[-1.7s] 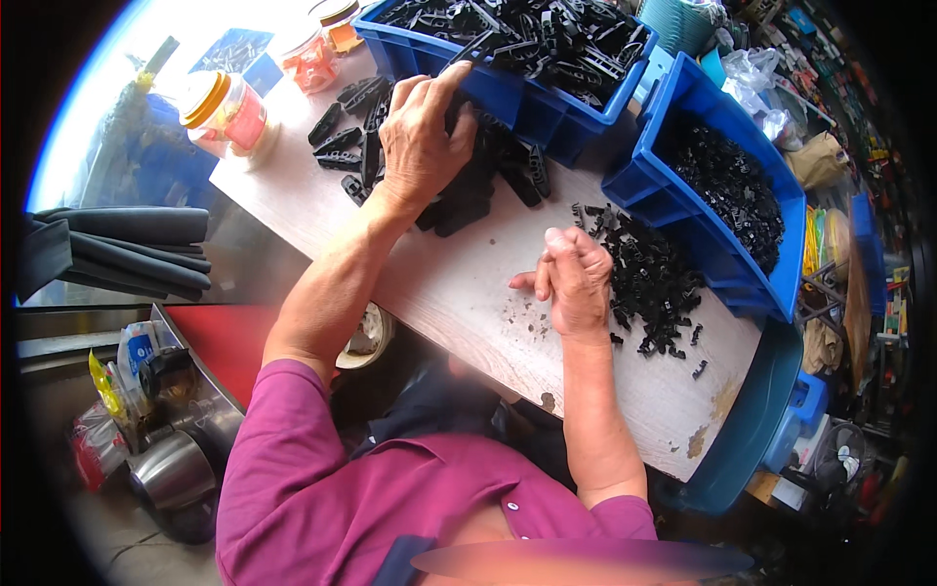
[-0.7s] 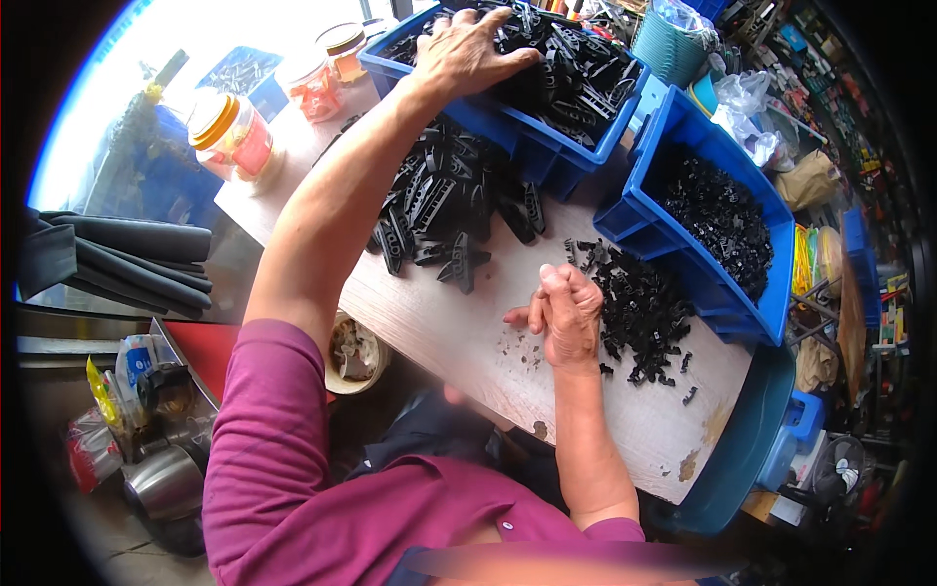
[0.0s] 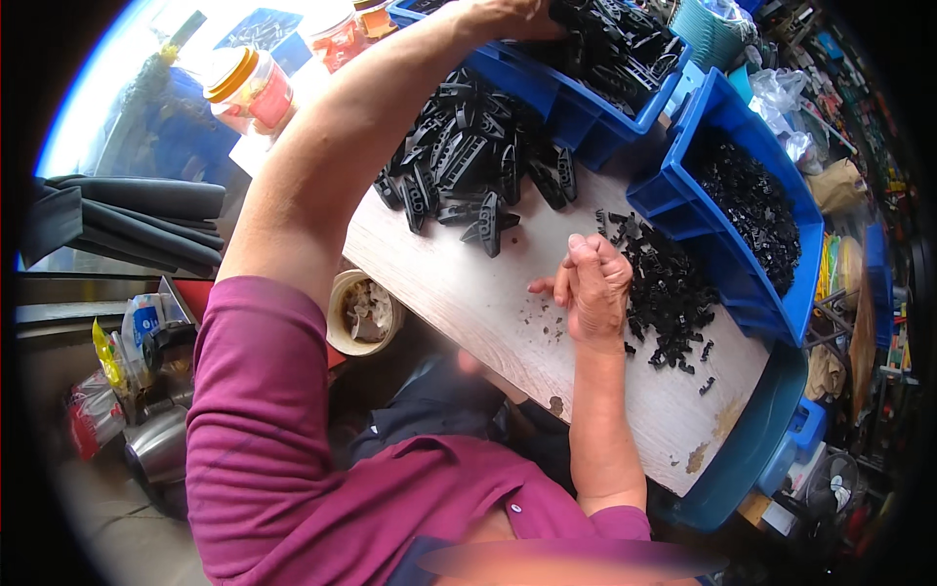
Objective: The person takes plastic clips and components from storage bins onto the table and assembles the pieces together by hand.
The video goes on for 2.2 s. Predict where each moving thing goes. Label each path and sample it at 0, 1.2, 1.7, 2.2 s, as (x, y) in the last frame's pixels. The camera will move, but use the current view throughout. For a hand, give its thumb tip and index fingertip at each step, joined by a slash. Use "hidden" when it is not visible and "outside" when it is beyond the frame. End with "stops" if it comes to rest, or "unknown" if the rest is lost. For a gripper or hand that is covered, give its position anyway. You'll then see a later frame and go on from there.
handful of black plastic clips: (564, 21) (392, 95) hidden hidden
left hand: (557, 30)/(573, 2) (409, 82)/(402, 72) outside outside

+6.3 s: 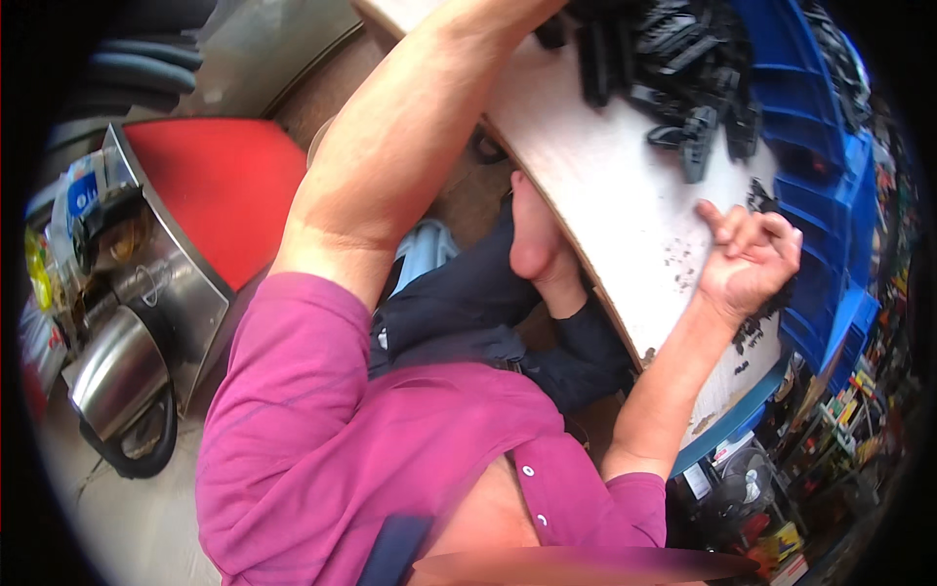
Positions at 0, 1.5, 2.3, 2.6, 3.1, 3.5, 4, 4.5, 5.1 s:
long black plastic clip: hidden (699, 199) (685, 242) (681, 242) (697, 264) (697, 264) (697, 264) (693, 252) (707, 340)
small black plastic insert: hidden (714, 299) (725, 299) (727, 310) (708, 324) (702, 332) (699, 326) (709, 330) (715, 341)
right hand: (789, 228)/(763, 228) (727, 319)/(727, 314) (719, 306)/(714, 308) (729, 315)/(717, 318) (715, 333)/(699, 335) (717, 337)/(694, 325) (699, 335)/(701, 321) (713, 339)/(712, 333) (716, 346)/(718, 339)

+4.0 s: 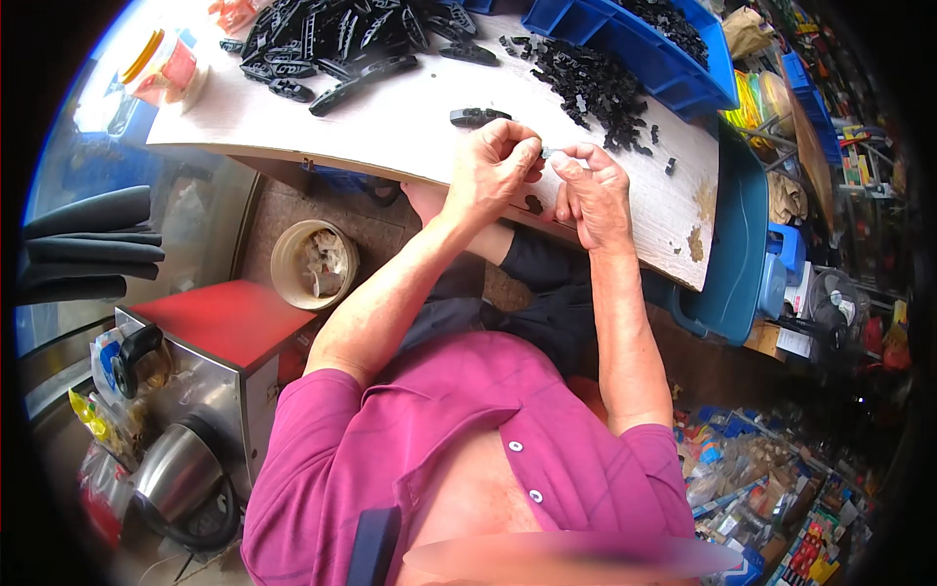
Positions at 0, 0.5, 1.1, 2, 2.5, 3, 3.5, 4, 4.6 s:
long black plastic clip: (479, 117) (492, 119) (551, 153) (571, 164) (720, 204) hidden hidden hidden hidden
small black plastic insert: (545, 154) (559, 150) (568, 150) hidden hidden hidden hidden hidden hidden
long black plastic clip: (468, 54) (468, 54) (468, 54) (468, 54) (468, 54) (468, 54) (468, 54) (468, 54) (493, 82)
left hand: (539, 140)/(536, 144) (480, 129)/(477, 103) (560, 162)/(557, 147) (566, 151)/(565, 147) (576, 133)/(584, 128) (598, 148)/(596, 153) (592, 155)/(589, 150) (477, 68)/(482, 45) (488, 90)/(485, 68)
right hand: (558, 160)/(558, 154) (577, 154)/(576, 153) (581, 155)/(583, 151) (586, 152)/(573, 162) (733, 214)/(711, 212) (612, 152)/(607, 152) (619, 152)/(609, 152) (615, 161)/(612, 160) (624, 156)/(621, 154)

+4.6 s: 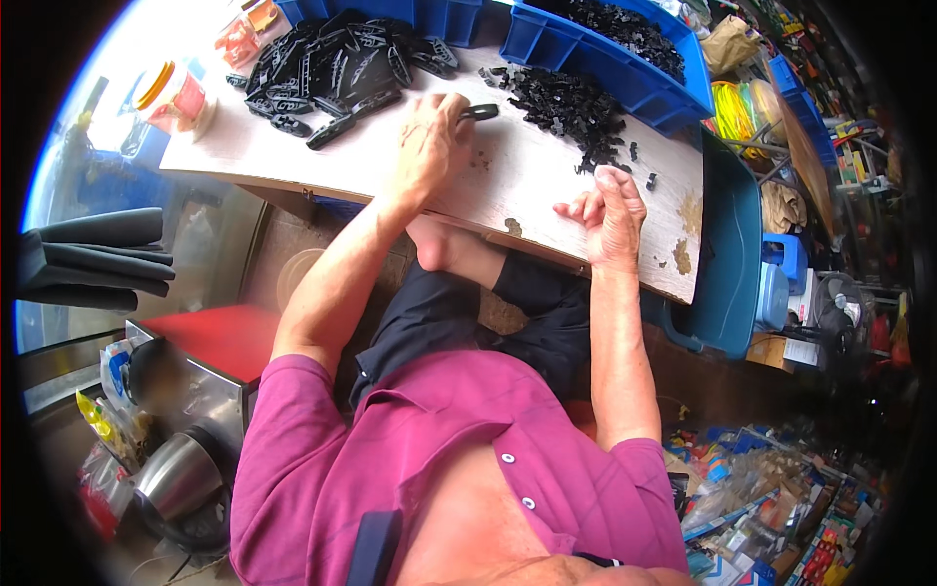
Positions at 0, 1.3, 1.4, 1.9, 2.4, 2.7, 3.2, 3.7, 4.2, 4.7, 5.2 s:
long black plastic clip: (473, 113) (561, 186) (560, 189) (684, 204) hidden hidden hidden hidden hidden hidden hidden
long black plastic clip: (331, 130) (331, 130) (331, 130) (333, 127) (445, 138) (459, 131) (452, 118) (485, 135) (494, 143) stops
small black plastic insert: (651, 182) (651, 182) (651, 182) (651, 182) (651, 182) (649, 176) (612, 185) (593, 186) (593, 185) (549, 209) (541, 193)
left hand: (470, 120)/(466, 100) (560, 169)/(559, 173) (562, 171)/(561, 177) (329, 138)/(323, 118) (435, 165)/(453, 151) (453, 161)/(459, 140) (444, 108)/(425, 96) (477, 130)/(482, 108) (485, 156)/(475, 136) (552, 192)/(549, 195) (532, 186)/(531, 186)
right hand: (601, 175)/(597, 173) (582, 167)/(567, 181) (584, 169)/(574, 190) (702, 210)/(679, 223) (657, 183)/(658, 194) (646, 182)/(652, 185) (623, 194)/(624, 201) (601, 194)/(604, 201) (599, 196)/(602, 197) (555, 208)/(560, 202) (546, 199)/(553, 191)

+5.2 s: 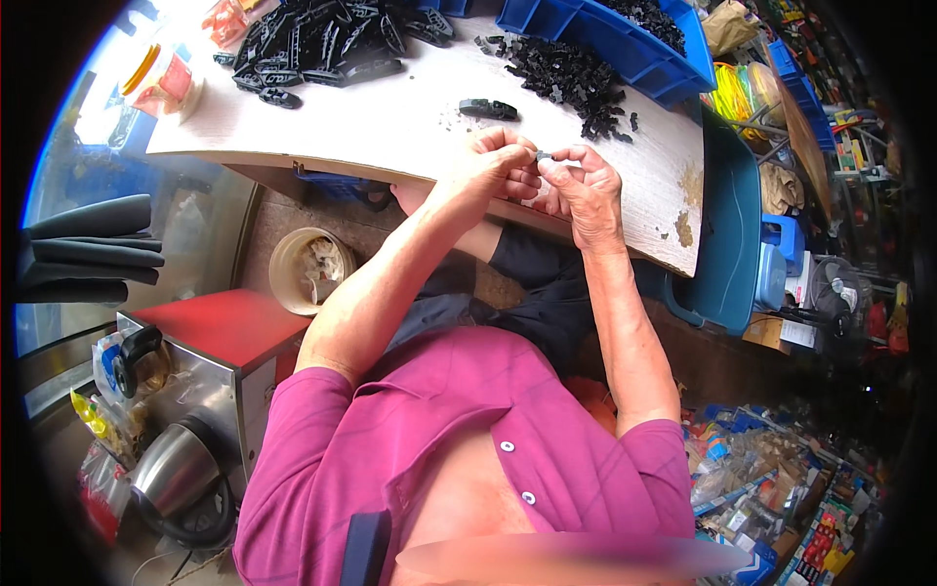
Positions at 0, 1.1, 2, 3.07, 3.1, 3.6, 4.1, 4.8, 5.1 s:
long black plastic clip: (488, 110) (542, 150) (552, 164) hidden hidden hidden hidden hidden hidden
long black plastic clip: (375, 70) (375, 70) (375, 70) (441, 78) stops
small black plastic insert: hidden hidden hidden hidden hidden (617, 138) (620, 144) (581, 141) (578, 145)
left hand: (530, 152)/(529, 153) (549, 163)/(554, 148) (543, 142)/(543, 149) (422, 100)/(433, 77) (427, 103)/(437, 79) (516, 182)/(520, 166) (548, 179)/(549, 169) (573, 139)/(577, 136) (571, 141)/(572, 144)
right hand: (544, 166)/(551, 158) (567, 156)/(569, 150) (565, 142)/(559, 165) (671, 171)/(667, 172) (659, 164)/(659, 163) (622, 146)/(626, 145) (629, 152)/(630, 153) (585, 147)/(584, 151) (583, 149)/(582, 147)

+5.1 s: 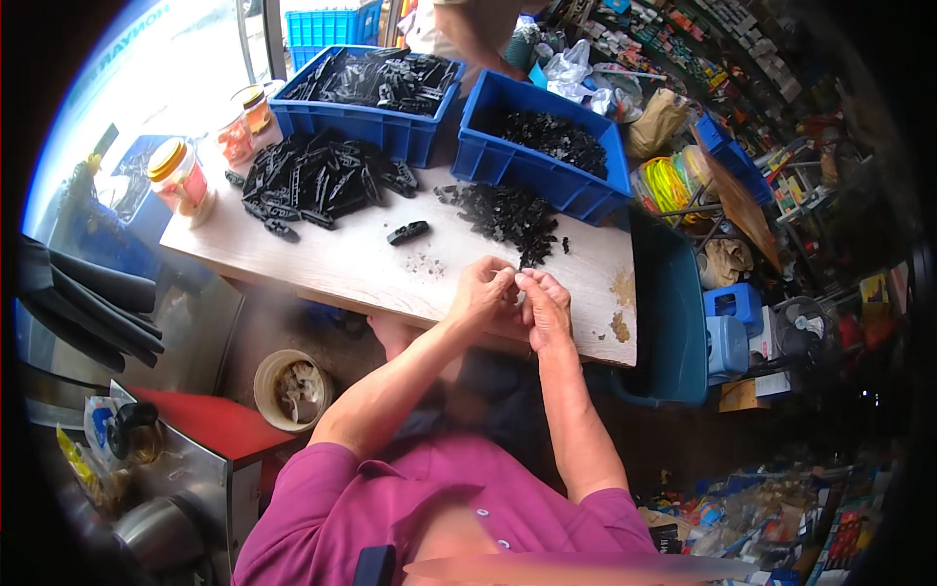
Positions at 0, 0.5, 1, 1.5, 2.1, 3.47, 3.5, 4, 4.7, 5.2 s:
long black plastic clip: (408, 231) (408, 231) (458, 261) (489, 279) (489, 292) hidden hidden hidden hidden hidden
left hand: (511, 270)/(514, 272) (450, 247)/(435, 228) (459, 270)/(456, 255) (497, 287)/(500, 274) (480, 279)/(480, 280) (440, 244)/(448, 228) (440, 244)/(448, 228) (478, 272)/(484, 261) (480, 263)/(480, 259) (409, 256)/(404, 233)
right hand: (522, 275)/(522, 273) (519, 283)/(520, 284) (527, 275)/(523, 270) (510, 276)/(513, 274) (496, 274)/(500, 294) (538, 266)/(539, 275) (531, 265)/(533, 274) (495, 255)/(497, 264) (493, 269)/(493, 261) (502, 271)/(504, 270)

